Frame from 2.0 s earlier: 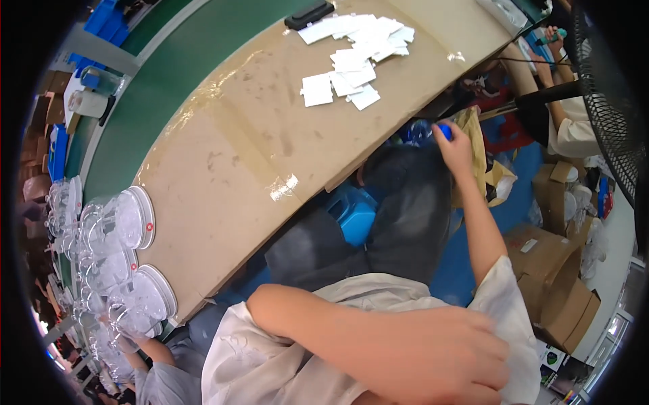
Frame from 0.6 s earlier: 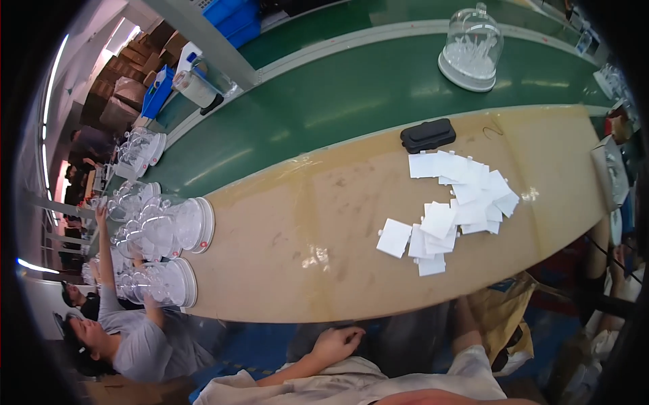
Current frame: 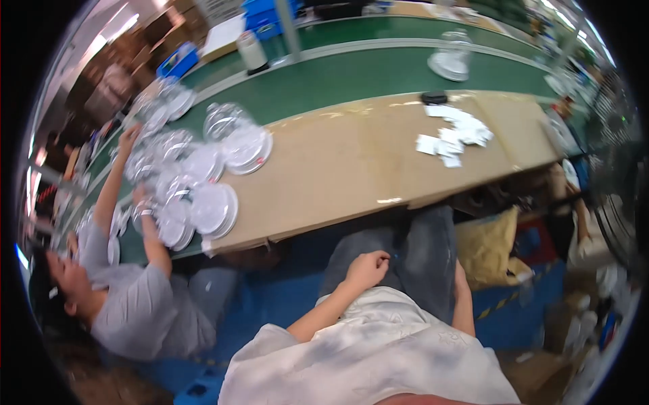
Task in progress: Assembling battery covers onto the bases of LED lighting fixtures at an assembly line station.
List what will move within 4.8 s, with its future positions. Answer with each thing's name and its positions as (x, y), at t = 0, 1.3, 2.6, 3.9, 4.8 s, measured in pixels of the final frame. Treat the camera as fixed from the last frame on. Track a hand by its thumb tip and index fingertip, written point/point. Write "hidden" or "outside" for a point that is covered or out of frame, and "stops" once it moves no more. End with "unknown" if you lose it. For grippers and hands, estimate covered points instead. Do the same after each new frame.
left hand: (387, 261)/(389, 258) (391, 253)/(394, 247) (358, 242)/(352, 228) (383, 235)/(372, 220) (358, 222)/(350, 216)
right hand: (457, 254)/(446, 256) (513, 280)/(525, 268) (478, 237)/(494, 235) (487, 222)/(489, 218) (490, 231)/(492, 228)

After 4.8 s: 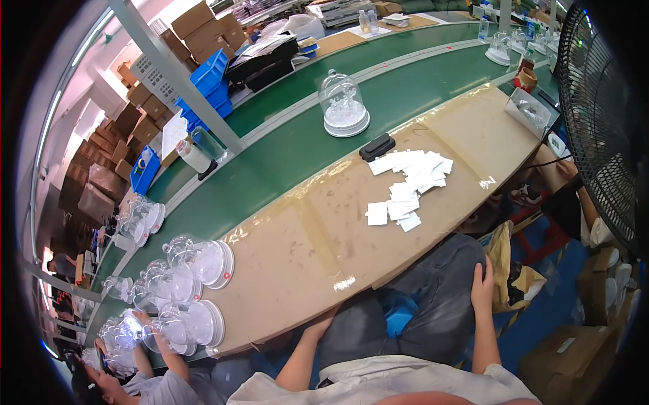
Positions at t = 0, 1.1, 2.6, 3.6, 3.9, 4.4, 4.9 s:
white plastic battery cover: (377, 214) (377, 214) (377, 214) (384, 213) (379, 212) (367, 244) (381, 300)
left hand: (340, 298)/(334, 290) (356, 305)/(345, 305) unknown
right hand: (479, 263)/(483, 254) (482, 276)/(493, 263) (486, 261)/(489, 248) (391, 223)/(385, 199) (388, 221)/(381, 197) (371, 254)/(371, 225) (396, 297)/(365, 291)

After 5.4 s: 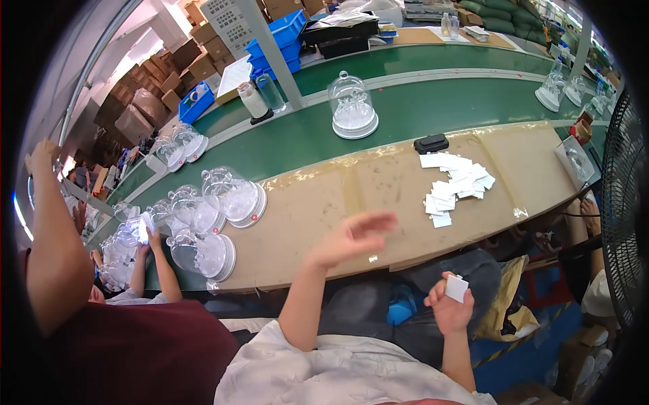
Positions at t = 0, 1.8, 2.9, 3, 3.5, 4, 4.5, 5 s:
clear dome LED lamp with white base: (352, 107) (336, 191) (365, 215) (362, 213) (345, 200) (345, 196) (346, 201) (348, 208)
white plastic battery cover: (456, 289) (457, 264) (432, 248) (427, 241) (411, 216) (405, 211) (398, 223) (400, 229)
left hand: (384, 244)/(391, 213) (275, 193)/(289, 180) (300, 204)/(321, 195) (298, 202)/(317, 195) (278, 195)/(292, 185) (279, 197)/(287, 188) (281, 199)/(286, 191) (281, 200)/(290, 193)
right hand: (473, 289)/(444, 274) (470, 263)/(464, 252) (424, 276)/(440, 262) (422, 270)/(436, 256) (413, 244)/(422, 240) (407, 238)/(413, 233) (391, 259)/(398, 227) (390, 271)/(400, 222)

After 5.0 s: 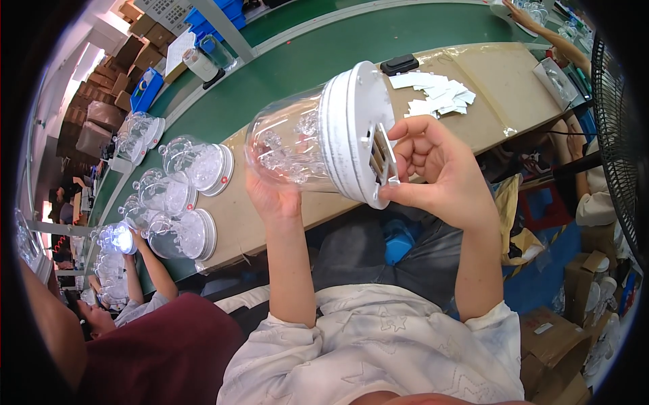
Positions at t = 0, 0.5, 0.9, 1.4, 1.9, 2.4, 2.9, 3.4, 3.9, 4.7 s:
clear dome LED lamp with white base: (323, 138) (329, 141) (336, 140) (342, 142) (344, 143) (347, 143) (347, 149) (349, 149) (355, 148) (268, 65)
white plastic battery cover: (386, 153) (396, 154) (406, 153) (410, 159) (413, 160) (416, 161) (411, 172) hidden hidden hidden
left hand: (247, 147)/(255, 136) (249, 148)/(262, 135) (255, 143)/(269, 130) (261, 140)/(274, 129) (263, 140)/(280, 129) (266, 140)/(280, 130) (265, 142)/(282, 131) (265, 138)/(282, 127) (265, 120)/(279, 108) (251, 38)/(248, 35)
right hand: (387, 195)/(388, 136) (395, 201)/(397, 137) (394, 207)/(400, 122) (399, 196)/(404, 127) (407, 199)/(408, 135) (408, 201)/(414, 134) (408, 209)/(419, 120) (404, 207)/(421, 120) (406, 200)/(426, 122) (484, 230)/(473, 231)

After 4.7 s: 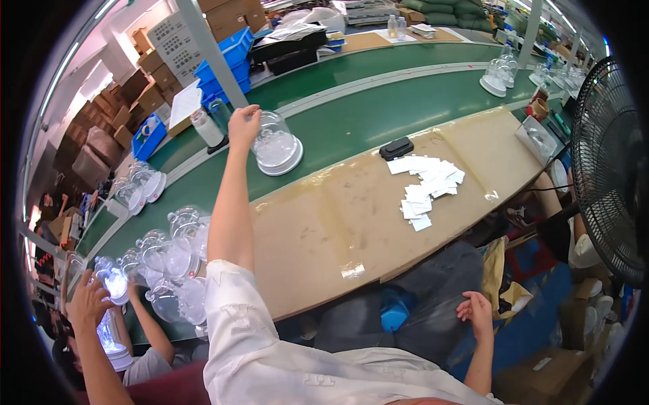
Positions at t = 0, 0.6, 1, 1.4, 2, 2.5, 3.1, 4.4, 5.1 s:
clear dome LED lamp with white base: (275, 144) (260, 147) stops
left hand: (258, 111)/(255, 107) (394, 207)/(391, 220) (403, 229)/(396, 245) (409, 227)/(401, 246) (410, 232)/(404, 250) (413, 230)/(408, 247) stops

